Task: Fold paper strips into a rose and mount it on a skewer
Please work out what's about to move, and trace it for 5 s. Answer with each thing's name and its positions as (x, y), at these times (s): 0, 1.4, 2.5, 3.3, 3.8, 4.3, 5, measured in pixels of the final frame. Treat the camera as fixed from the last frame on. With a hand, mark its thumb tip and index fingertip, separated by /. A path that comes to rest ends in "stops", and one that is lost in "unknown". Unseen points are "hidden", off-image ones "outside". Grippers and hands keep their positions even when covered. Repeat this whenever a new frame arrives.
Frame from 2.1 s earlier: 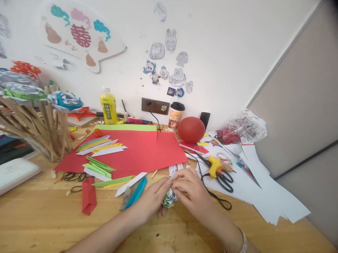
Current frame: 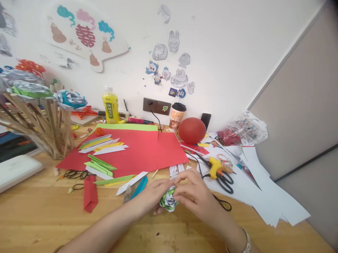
green and white paper rose: (168, 200) (167, 200) (168, 198) (169, 186) (168, 182) (169, 181) (169, 185)
left hand: (176, 182)/(174, 196) (174, 183)/(173, 195) (175, 181)/(172, 197) (169, 176)/(175, 175) (168, 176)/(171, 170) (166, 170)/(168, 173) (169, 172)/(171, 176)
right hand: (176, 193)/(174, 197) (175, 194)/(173, 199) (181, 194)/(172, 192) (176, 188)/(175, 190) (177, 185)/(174, 188) (178, 183)/(172, 186) (175, 183)/(175, 180)

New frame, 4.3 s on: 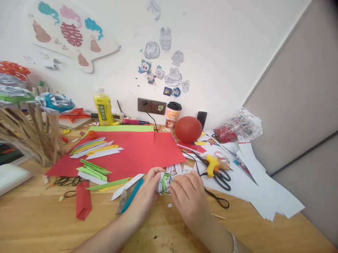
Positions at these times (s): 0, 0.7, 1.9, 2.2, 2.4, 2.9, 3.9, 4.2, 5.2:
green and white paper rose: (165, 183) (165, 187) (167, 183) (168, 185) (167, 185) (168, 185) (168, 187) (169, 189) (170, 191)
left hand: (162, 171)/(164, 175) (165, 174)/(167, 177) (166, 174)/(172, 167) (166, 174)/(174, 172) (166, 175)/(173, 170) (165, 177)/(173, 172) (165, 178)/(173, 173) (168, 180)/(176, 174) unknown
right hand: (174, 185)/(169, 188) (172, 185)/(172, 182) (178, 180)/(175, 183) (179, 180)/(176, 181) (178, 184)/(173, 185) (178, 181)/(175, 183) (176, 183)/(174, 185) (175, 184)/(178, 176) (183, 175)/(177, 177)

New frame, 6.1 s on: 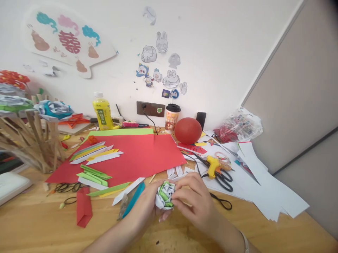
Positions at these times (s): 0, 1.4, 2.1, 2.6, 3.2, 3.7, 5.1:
left hand: (168, 180)/(175, 190) (165, 181)/(173, 192) (165, 185)/(170, 195) (165, 184)/(172, 193) (166, 185)/(172, 191) (167, 184)/(172, 195) (167, 182)/(167, 198)
right hand: (175, 197)/(172, 200) (173, 198)/(171, 202) (173, 199)/(170, 205) (171, 199)/(169, 200) (167, 203)/(173, 199) (169, 202)/(171, 199) (173, 195)/(171, 199)

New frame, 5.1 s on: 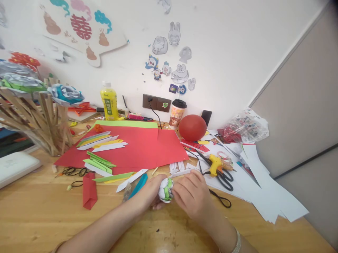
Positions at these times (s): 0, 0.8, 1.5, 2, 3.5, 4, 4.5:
green and white paper rose: (166, 190) (167, 192) (167, 193) (167, 192) (168, 192) (169, 185) (169, 182)
left hand: (170, 175)/(170, 190) (170, 178)/(171, 188) (169, 180)/(171, 194) (169, 179)/(169, 193) (170, 177)/(174, 188) (166, 175)/(174, 180) (167, 172)/(171, 181)
right hand: (176, 187)/(173, 191) (171, 192)/(176, 192) (176, 190)/(173, 191) (177, 190)/(174, 193) (175, 191)/(178, 191) (178, 187)/(176, 190) (179, 183)/(176, 189)

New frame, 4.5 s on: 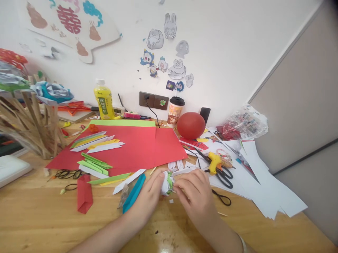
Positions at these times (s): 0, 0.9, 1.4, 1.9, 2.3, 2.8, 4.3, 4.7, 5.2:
green and white paper rose: (167, 183) (168, 182) (166, 184) (162, 192) (163, 194) (165, 195) (168, 179) (171, 182) (172, 174)
left hand: (165, 173)/(170, 181) (166, 172)/(174, 170) (164, 174)/(172, 173) (166, 172)/(169, 185) (166, 177)/(171, 187) (167, 178)/(173, 187) (170, 188)/(172, 169) (171, 192)/(174, 171) (174, 188)/(174, 163)
right hand: (178, 183)/(175, 189) (174, 183)/(177, 186) (175, 191)/(176, 191) (171, 192)/(170, 192) (168, 197)/(168, 195) (172, 195)/(171, 198) (177, 176)/(178, 172) (184, 179)/(181, 177) (182, 171)/(181, 172)

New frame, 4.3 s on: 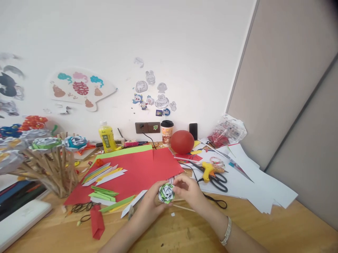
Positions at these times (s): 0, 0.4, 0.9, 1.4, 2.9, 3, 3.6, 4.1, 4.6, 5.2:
green and white paper rose: (166, 193) (168, 195) (167, 187) (168, 198) (165, 204) (165, 204) (166, 204) (165, 203) (165, 200) (164, 200)
right hand: (172, 188)/(173, 185) (176, 188)/(175, 188) (175, 183)/(175, 184) (173, 187)/(173, 189) (174, 193)/(173, 197) (174, 192)/(172, 196) (174, 191)/(173, 195) (174, 190)/(172, 196) (172, 190)/(173, 197) (172, 189)/(170, 196)

